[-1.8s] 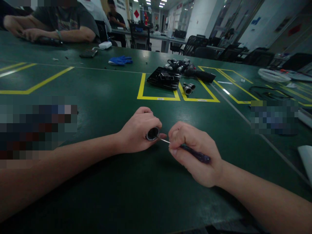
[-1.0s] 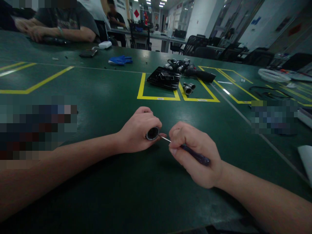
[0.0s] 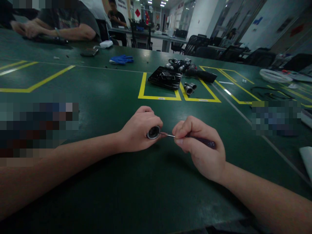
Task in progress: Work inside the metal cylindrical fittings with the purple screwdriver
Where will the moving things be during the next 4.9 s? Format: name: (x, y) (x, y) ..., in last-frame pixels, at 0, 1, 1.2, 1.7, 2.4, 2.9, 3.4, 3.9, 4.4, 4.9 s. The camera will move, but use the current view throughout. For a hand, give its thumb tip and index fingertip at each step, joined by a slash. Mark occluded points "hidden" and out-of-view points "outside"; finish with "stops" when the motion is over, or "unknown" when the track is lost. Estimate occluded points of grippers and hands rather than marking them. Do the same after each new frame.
purple screwdriver: (190, 139) (191, 134) (192, 145) (191, 147) (187, 151) (191, 140) (189, 146) (194, 140) (190, 146) (189, 147)
right hand: (177, 140)/(183, 143) (178, 136)/(182, 135) (179, 146)/(184, 152) (177, 145)/(182, 153) (177, 149)/(179, 160) (176, 142)/(183, 148) (177, 145)/(179, 154) (181, 139)/(187, 143) (179, 145)/(182, 153) (178, 146)/(179, 155)

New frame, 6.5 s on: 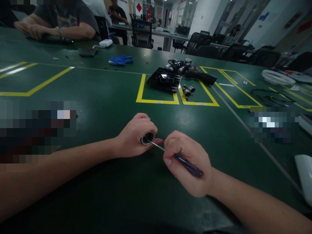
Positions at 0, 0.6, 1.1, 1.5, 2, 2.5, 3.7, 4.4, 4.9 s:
metal cylindrical fitting: (148, 138) (148, 137) (144, 141) (141, 153) (144, 160) (143, 161) (145, 158) (141, 160) (143, 160)
purple screwdriver: (178, 158) (177, 157) (175, 146) (174, 161) hidden hidden hidden (169, 190) (162, 195)
left hand: (159, 140)/(151, 139) (159, 141)/(153, 139) (161, 149)/(154, 141) (164, 166)/(157, 156) (167, 174)/(159, 162) (167, 176)/(155, 165) (163, 169)/(156, 157) (162, 169)/(153, 159) (161, 167)/(153, 159)
right hand: (171, 159)/(169, 167) (166, 158)/(165, 160) (151, 153)/(151, 157) (139, 165)/(146, 177) (140, 173)/(144, 191) (136, 183)/(137, 199) (141, 195)/(141, 195) (144, 187)/(145, 186) (134, 193)/(138, 196)

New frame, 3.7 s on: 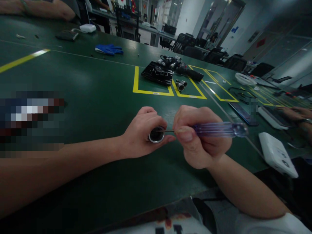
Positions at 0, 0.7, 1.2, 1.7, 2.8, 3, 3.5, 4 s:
metal cylindrical fitting: (156, 134) (154, 133) (155, 134) (151, 124) (150, 128) (151, 129) stops
purple screwdriver: (202, 130) (200, 125) (195, 131) (195, 120) (173, 84) (182, 88) (178, 107) (182, 110)
left hand: (174, 139)/(164, 133) (175, 138)/(165, 133) (172, 137)/(163, 134) (168, 125)/(157, 124) (172, 131)/(160, 129) stops
right hand: (178, 135)/(176, 137) (179, 129)/(177, 132) (173, 133)/(172, 141) (181, 120)/(178, 123) (144, 86)/(157, 112) (151, 91)/(161, 115) (153, 109)/(159, 126) (158, 116)/(160, 129)

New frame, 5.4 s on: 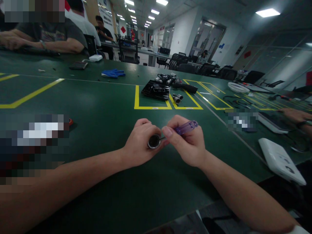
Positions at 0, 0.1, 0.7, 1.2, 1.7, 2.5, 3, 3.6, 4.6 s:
purple screwdriver: (178, 131) (180, 132) (194, 145) (188, 140) (189, 135) (189, 136) (188, 134) stops
right hand: (163, 131)/(169, 141) (163, 131)/(171, 140) (168, 135)/(180, 151) (164, 130)/(177, 146) (167, 125)/(178, 143) (167, 125)/(178, 144) (168, 123)/(178, 141) stops

